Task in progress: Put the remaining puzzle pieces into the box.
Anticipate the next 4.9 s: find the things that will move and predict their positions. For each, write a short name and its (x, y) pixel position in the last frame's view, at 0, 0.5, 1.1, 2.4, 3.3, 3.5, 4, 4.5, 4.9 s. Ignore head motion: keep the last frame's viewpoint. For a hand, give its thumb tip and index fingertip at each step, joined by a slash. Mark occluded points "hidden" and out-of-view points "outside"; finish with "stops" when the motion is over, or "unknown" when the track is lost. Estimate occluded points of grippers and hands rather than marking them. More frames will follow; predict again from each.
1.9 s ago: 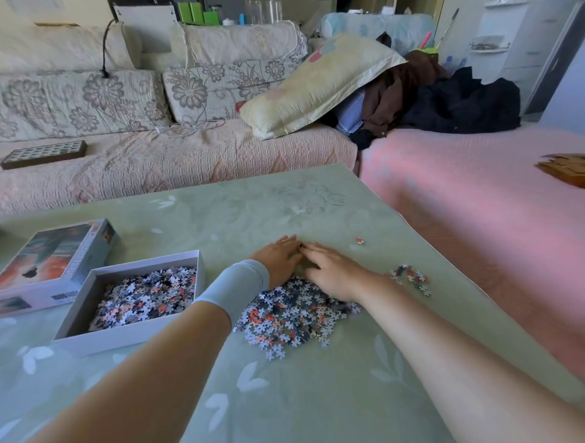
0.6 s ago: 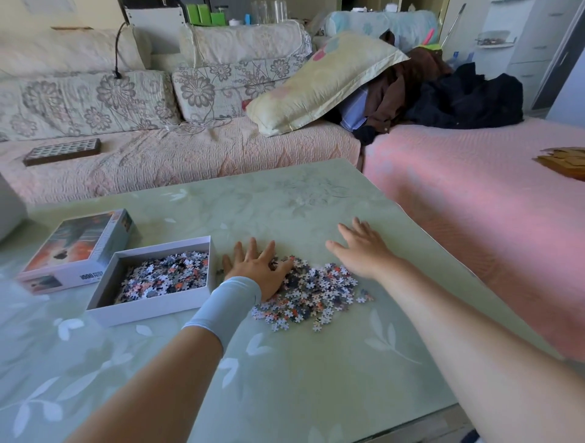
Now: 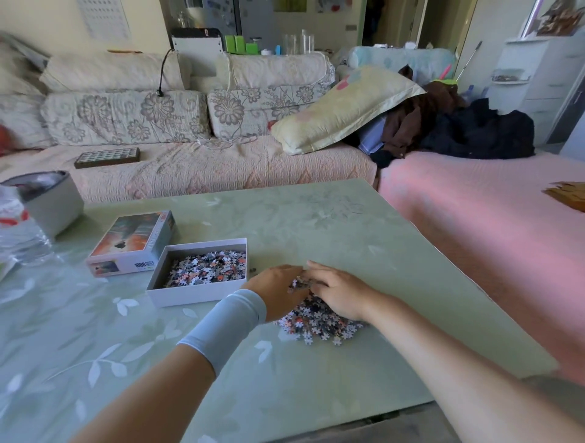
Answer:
open white puzzle box: (201, 271) (201, 271) (201, 271) (201, 271) (252, 262) (252, 268) stops
pile of loose puzzle pieces: (317, 314) (297, 316) (315, 314) (270, 338) (269, 335) (269, 335) (271, 341) (266, 339) (265, 336)
left hand: (307, 285)/(307, 270) (238, 278)/(240, 251) (287, 283)/(289, 261) (231, 312)/(234, 293) (244, 293)/(249, 262) (238, 300)/(246, 269) (246, 318)/(256, 307) (239, 312)/(249, 311) (237, 260)/(241, 254)
right hand: (310, 282)/(296, 269) (249, 282)/(240, 261) (297, 275)/(301, 260) (255, 301)/(244, 293) (289, 267)/(296, 273) (288, 275)/(290, 276) (265, 314)/(253, 310) (262, 312)/(255, 314) (267, 256)/(261, 246)

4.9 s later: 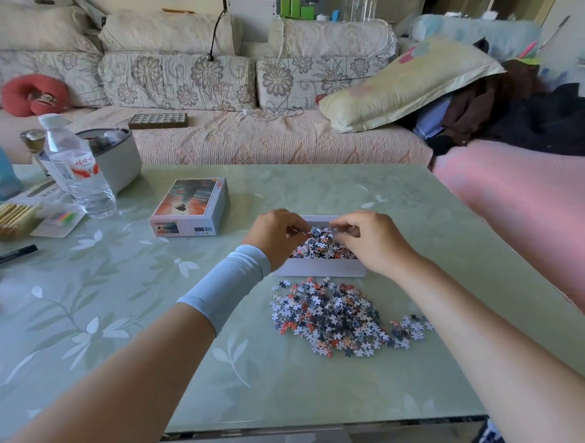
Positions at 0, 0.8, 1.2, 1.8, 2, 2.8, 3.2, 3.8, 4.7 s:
left hand: (305, 236)/(309, 230) (325, 309)/(331, 294) (311, 288)/(322, 283) (307, 255)/(313, 236) (298, 252)/(300, 238) (317, 307)/(319, 291) (306, 292)/(312, 286) (299, 238)/(306, 225) (300, 312)/(305, 296)
right hand: (336, 236)/(330, 224) (341, 308)/(330, 300) (334, 256)/(330, 252) (336, 261)/(328, 252) (333, 256)/(328, 248) (338, 311)/(325, 289) (330, 300)/(319, 291) (328, 235)/(318, 226) (322, 304)/(313, 296)

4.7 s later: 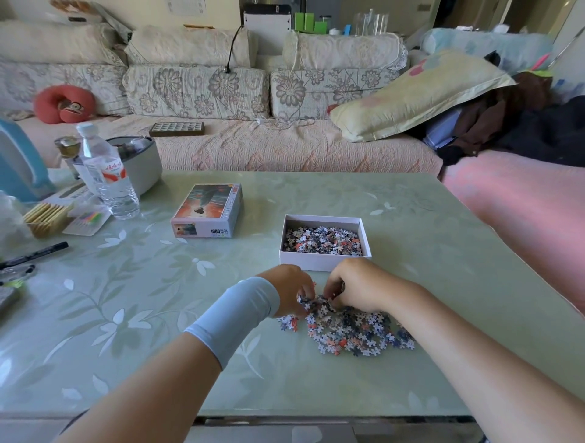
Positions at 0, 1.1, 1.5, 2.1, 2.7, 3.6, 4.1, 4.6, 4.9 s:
pile of loose puzzle pieces: (338, 324) (346, 321) (346, 321) (374, 330) (360, 333) (323, 317) stops
left hand: (310, 311)/(315, 297) (329, 264)/(337, 250) (351, 264)/(358, 251) (400, 336)/(401, 319) (363, 376)/(375, 302) (323, 313)/(321, 286) (312, 270)/(316, 264) (313, 241)/(319, 235) (318, 305)/(324, 275)
right hand: (331, 304)/(323, 297) (380, 264)/(382, 272) (385, 287)/(373, 284) (416, 340)/(403, 311) (406, 361)/(397, 312) (326, 316)/(322, 294) (328, 273)/(326, 266) (327, 242)/(321, 239) (336, 321)/(320, 286)

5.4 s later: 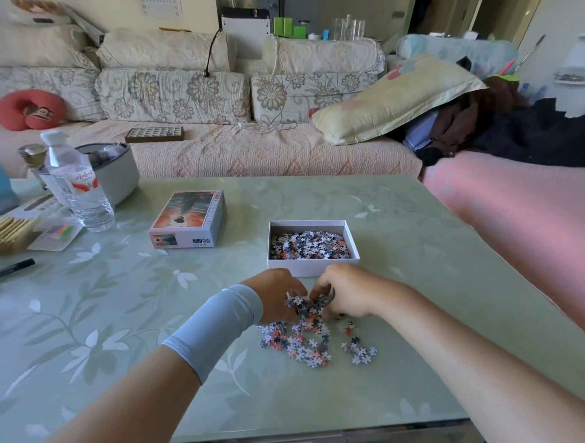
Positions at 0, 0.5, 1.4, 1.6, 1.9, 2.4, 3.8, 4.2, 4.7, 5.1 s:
left hand: (301, 317)/(308, 293) (296, 301)/(304, 297) (299, 283)/(300, 269) (291, 323)/(293, 290) (287, 317)/(293, 300) (293, 293)/(298, 291) (315, 321)/(312, 290) (308, 339)/(297, 286) (299, 305)/(304, 297) (298, 281)/(304, 280)
right hand: (320, 319)/(308, 296) (318, 310)/(309, 302) (303, 319)/(299, 287) (299, 328)/(294, 286) (302, 322)/(298, 307) (311, 288)/(305, 284) (368, 292)/(349, 287) (326, 323)/(326, 283) (322, 306)/(305, 302) (316, 278)/(309, 271)

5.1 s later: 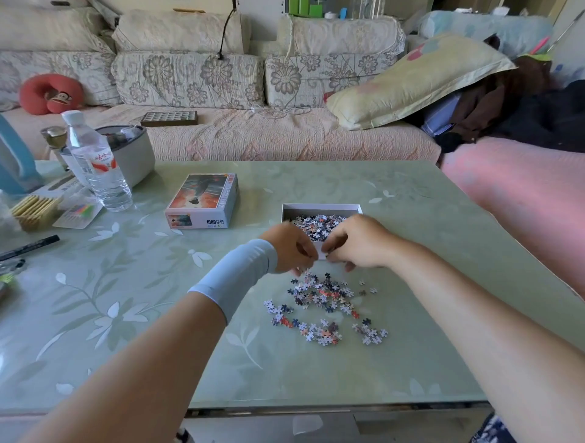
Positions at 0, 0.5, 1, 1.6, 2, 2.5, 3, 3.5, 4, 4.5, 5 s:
pile of loose puzzle pieces: (320, 306) (320, 306) (325, 304) (321, 306) (319, 310) (320, 312) (320, 312) (332, 313) (331, 302) (319, 300) (314, 298)
left hand: (310, 262)/(316, 261) (312, 223)/(321, 217) (321, 305)/(320, 278) (313, 305)/(317, 285) (306, 294)/(312, 286) (315, 230)/(319, 215) (303, 284)/(310, 264) (334, 329)/(323, 279) (332, 314)/(335, 285) (313, 323)/(314, 278) (310, 296)/(313, 283)
right hand: (329, 259)/(322, 253) (336, 219)/(320, 221) (351, 280)/(315, 282) (323, 310)/(319, 285) (321, 296)/(315, 288) (333, 217)/(330, 206) (338, 266)/(326, 266) (360, 289)/(344, 279) (355, 324)/(345, 296) (317, 333)/(314, 277) (321, 295)/(315, 289)

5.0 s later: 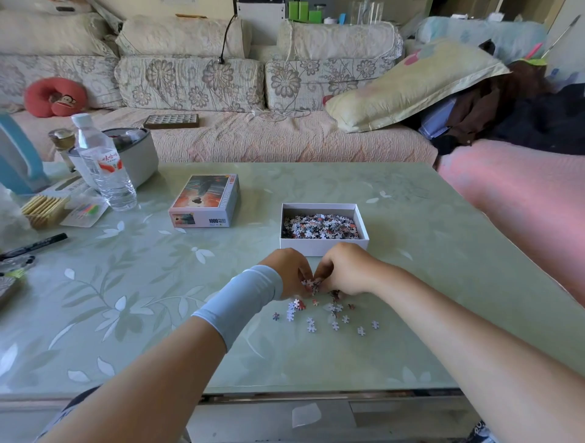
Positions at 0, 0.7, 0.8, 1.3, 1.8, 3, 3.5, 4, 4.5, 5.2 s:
pile of loose puzzle pieces: (313, 292) (319, 297) (319, 297) (319, 297) (319, 297) (335, 297) (351, 304) (316, 299) (315, 293) (306, 297)
left hand: (309, 290)/(312, 278) (314, 229)/(315, 218) (309, 241)/(309, 232) (291, 223)/(305, 227) (287, 243)/(299, 246) (338, 305)/(340, 285) (364, 312)/(359, 294) (317, 328)/(313, 269) (316, 303)/(313, 285) (316, 221)/(315, 216)
right hand: (318, 289)/(314, 284) (327, 226)/(320, 213) (333, 223)/(327, 217) (347, 230)/(343, 232) (338, 246)/(334, 248) (362, 294)/(342, 291) (369, 326)/(372, 317) (334, 306)/(335, 280) (312, 312)/(318, 298) (315, 223)/(315, 217)

